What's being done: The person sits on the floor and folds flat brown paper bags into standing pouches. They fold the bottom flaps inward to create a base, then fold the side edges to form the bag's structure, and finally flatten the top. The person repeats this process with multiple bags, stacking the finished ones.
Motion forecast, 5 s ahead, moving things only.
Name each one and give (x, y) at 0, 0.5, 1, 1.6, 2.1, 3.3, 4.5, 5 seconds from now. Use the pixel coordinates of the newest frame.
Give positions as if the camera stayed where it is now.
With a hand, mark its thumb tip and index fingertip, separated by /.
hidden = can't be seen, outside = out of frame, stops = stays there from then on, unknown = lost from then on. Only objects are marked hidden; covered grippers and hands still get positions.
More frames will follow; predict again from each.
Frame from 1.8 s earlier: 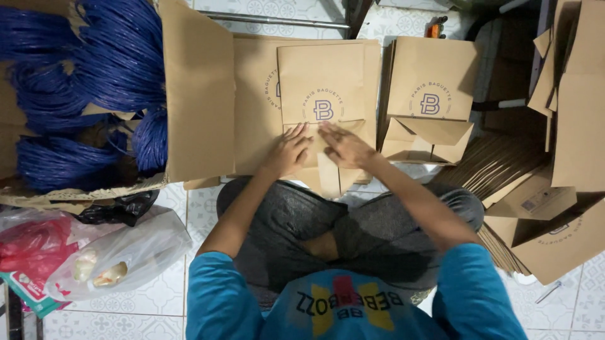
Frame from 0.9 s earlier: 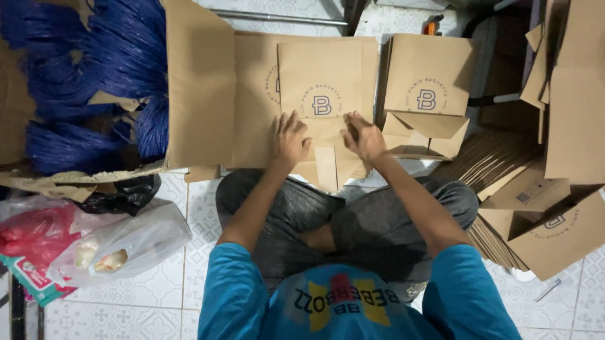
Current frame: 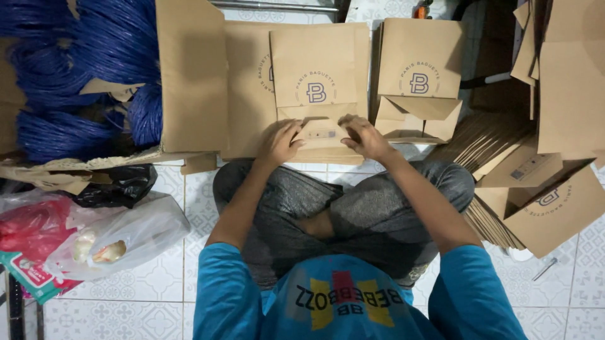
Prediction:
brown paper bag with folded base: (316, 94) (316, 93) (314, 93) (314, 94) (314, 98) (396, 53) (420, 80) (416, 83)
left hand: (307, 143)/(298, 133) (302, 141)/(306, 131) (285, 151)/(303, 134) (304, 123)/(300, 117) (296, 137)/(272, 110) (400, 118)/(364, 83) (403, 119)/(391, 90) (395, 119)/(392, 92)
right hand: (338, 145)/(341, 127) (299, 153)/(298, 108) (346, 150)/(331, 120) (319, 120)/(328, 115) (329, 133)/(360, 99) (429, 132)/(437, 120) (430, 129)/(444, 108) (439, 136)/(432, 107)

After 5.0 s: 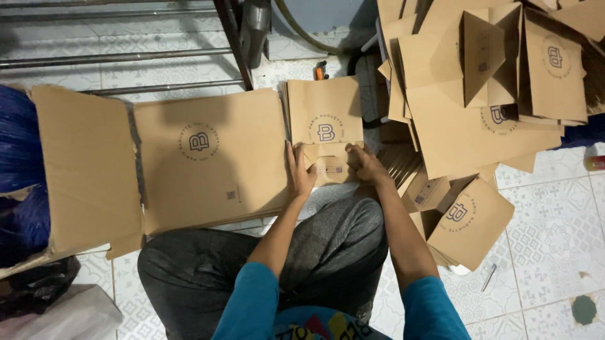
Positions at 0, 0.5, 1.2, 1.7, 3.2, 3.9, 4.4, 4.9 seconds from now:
flat brown paper bag: (214, 158) (214, 158) (234, 147) (237, 148) (236, 149) (236, 149) (239, 147) (254, 134)
left hand: (315, 165)/(304, 143) (314, 160)/(306, 157) (174, 190)/(154, 180) (160, 196)/(145, 190) (152, 201)/(153, 198) (157, 197)/(155, 197) (141, 197)/(142, 197) (162, 195)/(159, 185)
right hand: (358, 174)/(346, 149) (348, 156)/(345, 148) (270, 188)/(273, 177) (266, 179)/(272, 165) (273, 163)/(273, 157) (281, 159)/(283, 155) (264, 167)/(273, 176) (296, 170)/(299, 167)

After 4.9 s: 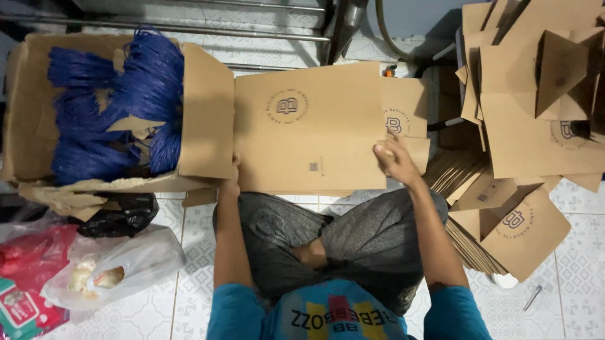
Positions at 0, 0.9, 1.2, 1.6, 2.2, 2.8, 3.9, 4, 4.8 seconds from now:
flat brown paper bag: (308, 128) (329, 110) (316, 127) (310, 139) (311, 139) (308, 153) (293, 163) (295, 161) (354, 127)
left hand: (239, 160)/(235, 153) (255, 152)/(246, 161) (251, 162)/(245, 165) (264, 175)/(257, 168) (274, 179)/(272, 174) (298, 185)/(302, 186) (220, 203)/(229, 198) (222, 201)/(229, 195) (321, 207)/(331, 180)
right hand: (372, 150)/(372, 149) (405, 144)/(426, 137) (371, 169)/(385, 140) (369, 164)/(370, 154) (316, 175)/(317, 169) (324, 183)/(323, 183) (361, 187)/(358, 182) (344, 189)/(338, 183) (400, 174)/(388, 162)

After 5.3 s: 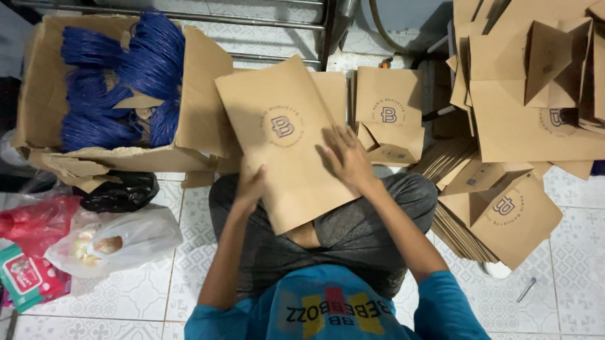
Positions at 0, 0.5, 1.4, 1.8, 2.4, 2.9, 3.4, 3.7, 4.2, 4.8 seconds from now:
flat brown paper bag: (288, 146) (275, 167) (320, 102) (314, 144) (308, 143) (314, 142) stops
left hand: (267, 159)/(255, 146) (245, 180)/(228, 161) (292, 167)/(283, 150) (295, 179)/(292, 168) (280, 173)/(290, 166) (293, 172)/(298, 166) (313, 170)/(319, 167) (313, 169)/(318, 167) (317, 171)/(321, 170) (298, 174)/(302, 171)
right hand: (316, 150)/(322, 136) (314, 148)/(314, 141) (343, 139)/(341, 136) (319, 177)/(322, 172) (343, 167)/(350, 165) (321, 168)/(323, 165) (323, 167)/(321, 166) (345, 161)/(341, 161) (387, 161)/(384, 158) (334, 169)/(330, 163)

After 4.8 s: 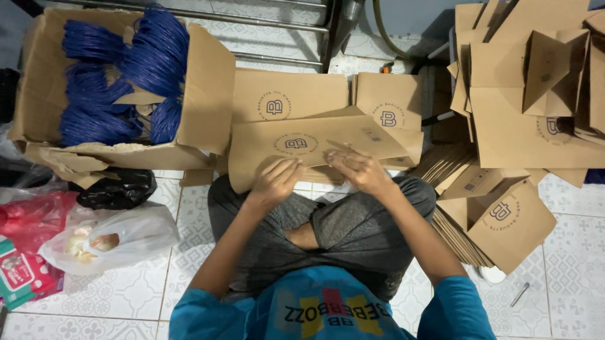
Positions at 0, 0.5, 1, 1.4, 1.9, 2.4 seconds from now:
flat brown paper bag: (314, 144) (308, 140) (332, 133) (350, 106) (343, 105) (337, 109)
left hand: (298, 172)/(302, 170) (234, 174)/(236, 168) (255, 151)/(239, 141) (288, 147)/(270, 140) (282, 145)/(263, 128) (284, 149)/(267, 132)
right hand: (335, 169)/(330, 162) (337, 157)/(335, 158) (426, 118)/(421, 115) (445, 119)/(441, 119) (428, 123)/(423, 120) (424, 122)/(419, 117)

